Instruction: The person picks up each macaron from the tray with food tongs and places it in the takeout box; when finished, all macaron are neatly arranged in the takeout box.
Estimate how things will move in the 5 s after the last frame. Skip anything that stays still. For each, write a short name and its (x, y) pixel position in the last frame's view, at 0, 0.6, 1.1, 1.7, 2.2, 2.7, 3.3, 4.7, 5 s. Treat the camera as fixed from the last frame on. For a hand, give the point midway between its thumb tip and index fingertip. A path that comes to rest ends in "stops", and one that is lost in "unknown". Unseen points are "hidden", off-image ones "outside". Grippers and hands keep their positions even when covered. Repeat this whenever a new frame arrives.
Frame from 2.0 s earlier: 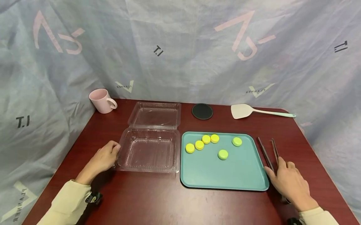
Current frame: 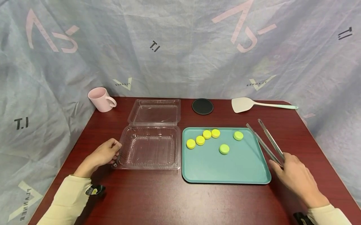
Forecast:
metal food tongs: (275, 153) (266, 154) (261, 157) (262, 158) (262, 158) (258, 151) (243, 146) (198, 145) (189, 145)
green macaron: (238, 136) (238, 136) (238, 136) (239, 135) (238, 135) (234, 128) (218, 125) (172, 130) (163, 132)
right hand: (278, 160) (272, 163) (269, 166) (268, 168) (269, 167) (266, 161) (252, 158) (211, 156) (203, 155)

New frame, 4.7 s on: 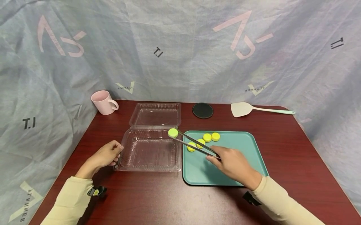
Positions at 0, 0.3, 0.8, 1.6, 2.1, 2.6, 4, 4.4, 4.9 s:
metal food tongs: (199, 147) (190, 147) (177, 145) (163, 146) (159, 146) (157, 147) (211, 146) (222, 151) (235, 162)
green macaron: (173, 133) (164, 134) (152, 136) (140, 140) (137, 142) stops
right hand: (211, 158) (203, 157) (191, 155) (176, 151) (171, 154) (169, 153) (223, 156) (235, 162) (249, 172)

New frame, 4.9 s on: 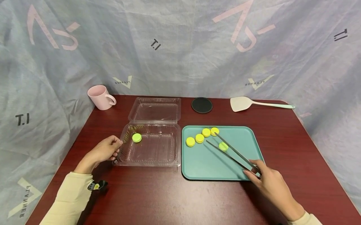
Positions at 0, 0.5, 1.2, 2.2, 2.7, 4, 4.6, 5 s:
metal food tongs: (235, 157) (240, 160) (242, 161) (234, 155) (224, 148) (190, 148) (181, 153) (173, 154)
green macaron: (223, 146) (223, 146) (223, 147) (215, 140) (205, 134) (169, 139) (160, 145) (151, 148)
right hand: (249, 167) (255, 174) (256, 177) (250, 170) (240, 163) (206, 159) (198, 162) (188, 162)

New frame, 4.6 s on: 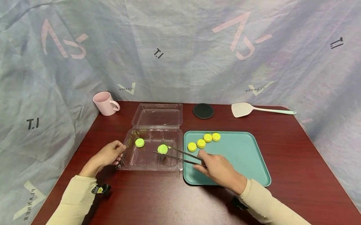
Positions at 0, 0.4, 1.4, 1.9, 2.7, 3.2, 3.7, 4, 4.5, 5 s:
metal food tongs: (183, 157) (175, 158) (160, 160) (157, 159) (161, 157) (173, 152) (194, 148) (203, 147) (217, 149) (226, 151)
green macaron: (162, 149) (154, 151) (141, 158) stops
right hand: (200, 166) (190, 165) (175, 164) (170, 163) (178, 163) (191, 162) (210, 159) (219, 159) (231, 163) (240, 165)

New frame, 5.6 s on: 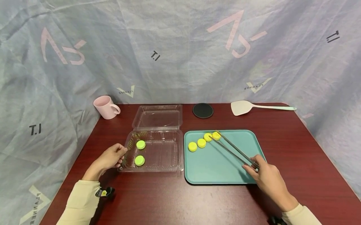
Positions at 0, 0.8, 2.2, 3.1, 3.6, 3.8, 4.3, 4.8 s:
metal food tongs: (236, 152) (239, 152) (237, 147) (232, 145) (220, 143) (214, 143) (198, 144) (187, 147)
yellow macaron: (216, 136) (217, 136) (212, 131) (208, 129) (195, 127) (188, 128) (173, 133) (162, 138)
right hand: (248, 165) (251, 164) (249, 156) (244, 157) (234, 155) (229, 155) (213, 155) (201, 156)

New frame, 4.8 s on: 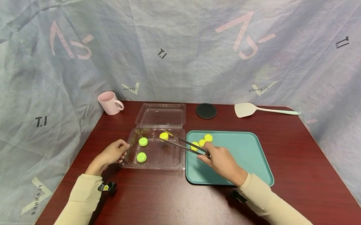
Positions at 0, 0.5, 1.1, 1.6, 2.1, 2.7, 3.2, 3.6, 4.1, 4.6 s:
metal food tongs: (189, 146) (182, 147) (178, 146) (181, 147) (187, 148) (206, 145) (221, 147) (228, 149) (230, 150) (232, 152)
yellow macaron: (164, 136) (159, 140) stops
right hand: (203, 156) (196, 155) (193, 154) (196, 155) (203, 160) (220, 158) (235, 159) (241, 160) stops

